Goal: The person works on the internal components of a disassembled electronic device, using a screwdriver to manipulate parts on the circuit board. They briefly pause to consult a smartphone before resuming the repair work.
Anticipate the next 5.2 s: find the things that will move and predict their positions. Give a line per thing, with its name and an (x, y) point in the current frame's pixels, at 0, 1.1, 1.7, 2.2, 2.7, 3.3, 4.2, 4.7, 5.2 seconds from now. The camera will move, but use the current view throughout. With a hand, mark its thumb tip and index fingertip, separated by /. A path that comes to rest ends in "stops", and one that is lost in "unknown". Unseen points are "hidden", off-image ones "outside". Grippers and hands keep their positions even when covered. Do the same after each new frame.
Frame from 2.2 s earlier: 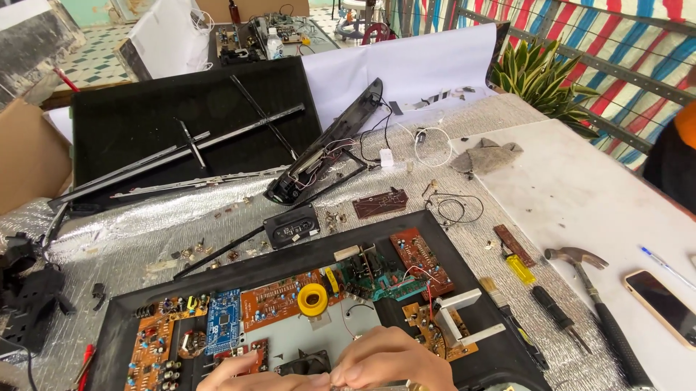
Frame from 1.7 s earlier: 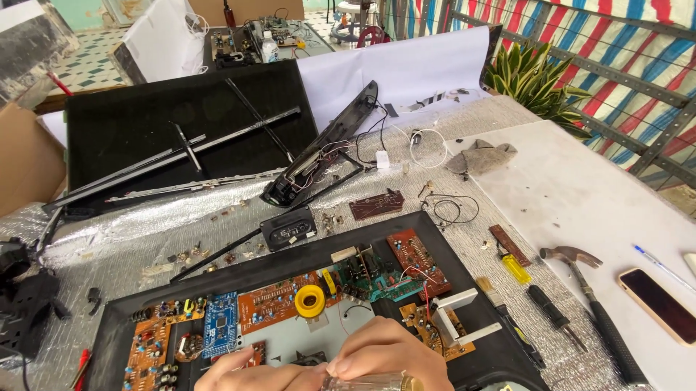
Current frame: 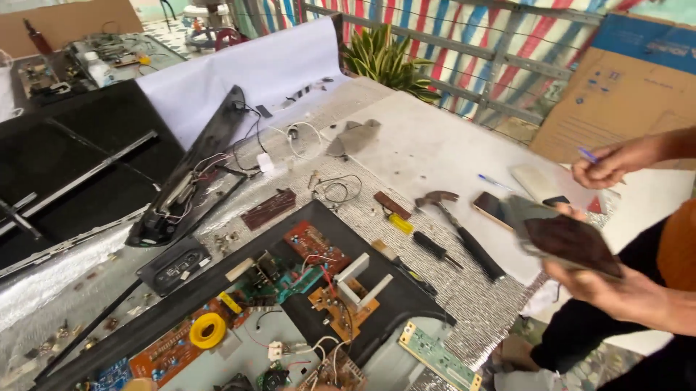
clear screwdriver with gold cap: (139, 386) (187, 387) outside outside outside outside outside outside outside
smartphone in clear case: (563, 239) (563, 239) (392, 377) (396, 369) (392, 364) (391, 350) (389, 348) (386, 342) (386, 340)
left hand: (237, 367)/(255, 363) outside outside outside outside outside outside outside outside
right hand: (422, 325)/(391, 319) (476, 372)/(389, 298) outside/(360, 322) outside/(366, 318) (452, 387)/(361, 312) (443, 361)/(396, 285) (431, 361)/(383, 304) (419, 355)/(370, 287) (412, 351)/(367, 290)

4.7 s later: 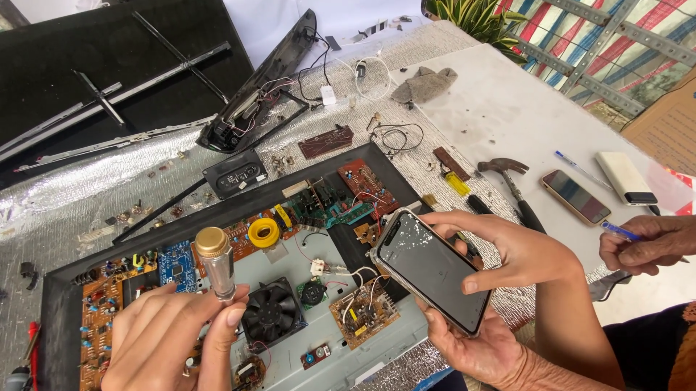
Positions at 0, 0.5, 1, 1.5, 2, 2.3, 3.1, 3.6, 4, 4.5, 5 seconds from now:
clear screwdriver with gold cap: (217, 265) (218, 260) (216, 262) (206, 266) (204, 265) (201, 266) (199, 263) (195, 264) (188, 267) (184, 270) (181, 269)
smartphone in clear case: (431, 272) (429, 271) (429, 274) (429, 273) (429, 273) (430, 272) (431, 266) (430, 267) (436, 266) (442, 260) (451, 254)
left hand: (230, 297)/(241, 298) (233, 291)/(242, 296) (230, 293)/(234, 304) (225, 301)/(227, 311) (227, 300)/(227, 310) (225, 299)/(223, 312) (223, 297)/(224, 310) (221, 296)/(223, 309) (216, 298)/(227, 306) (218, 298)/(234, 297) (217, 302)/(229, 296)
right hand: (464, 288)/(426, 218) (455, 286)/(421, 221) (451, 279)/(418, 228) (445, 270)/(417, 232) (441, 276)/(418, 230) (455, 278)/(420, 224) (455, 243)/(420, 216) (434, 235)/(412, 218) (446, 230)/(418, 215) (459, 231)/(430, 205) (475, 232)/(440, 197)

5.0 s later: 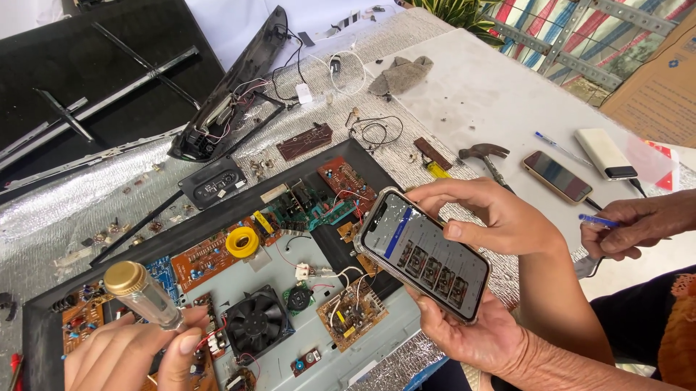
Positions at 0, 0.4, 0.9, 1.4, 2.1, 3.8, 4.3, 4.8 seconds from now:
clear screwdriver with gold cap: (145, 296) (149, 295) (152, 298) (150, 299) (159, 294) (163, 288) (288, 257) (301, 248)
smartphone in clear case: (424, 254) (427, 256) (429, 257) (425, 262) (420, 266) (492, 274) hidden hidden
left hand: (186, 326)/(201, 318) (184, 322)/(204, 321) (182, 324)/(198, 331) (182, 327)/(194, 334) (170, 332)/(187, 327) (180, 328)/(196, 326) (268, 317)/(265, 305) (271, 306)/(274, 293)
right hand: (446, 230)/(411, 195) (447, 235)/(412, 196) (450, 238)/(416, 196) (451, 257)/(412, 202) (444, 255)/(406, 202) (535, 205)/(470, 191) (389, 279)/(383, 280) (432, 275)/(429, 270)

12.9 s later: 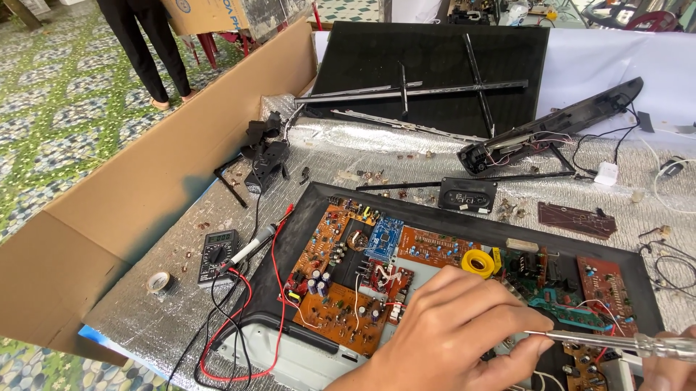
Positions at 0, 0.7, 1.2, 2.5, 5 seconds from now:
clear screwdriver with gold cap: (642, 344) (653, 352) (653, 350) (693, 355) outside
left hand: (549, 335)/(543, 328) (554, 342)/(547, 335) (555, 344)/(542, 332) (557, 341)/(544, 333) (582, 388)/(569, 379)
right hand: (663, 381)/(659, 381) (674, 384)/(658, 381) (662, 389)/outside outside outside

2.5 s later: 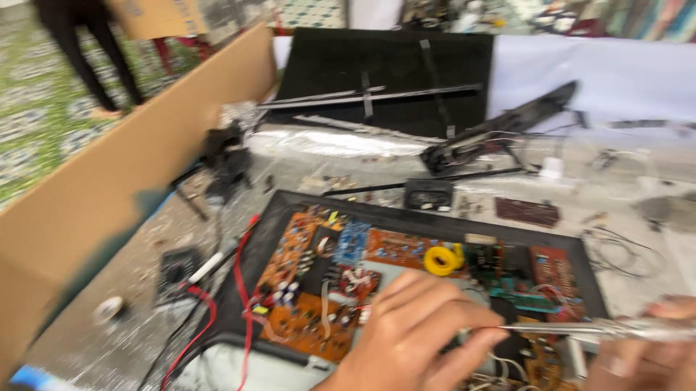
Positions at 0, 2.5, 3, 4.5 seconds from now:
clear screwdriver with gold cap: (620, 328) (626, 346) (680, 305) (423, 282)
left hand: (505, 329)/(494, 323) (526, 371)/(516, 364) (491, 322)/(481, 328) (390, 279)/(396, 289)
right hand: (666, 346)/(652, 317) outside/(663, 310) outside (419, 291)/(428, 268)

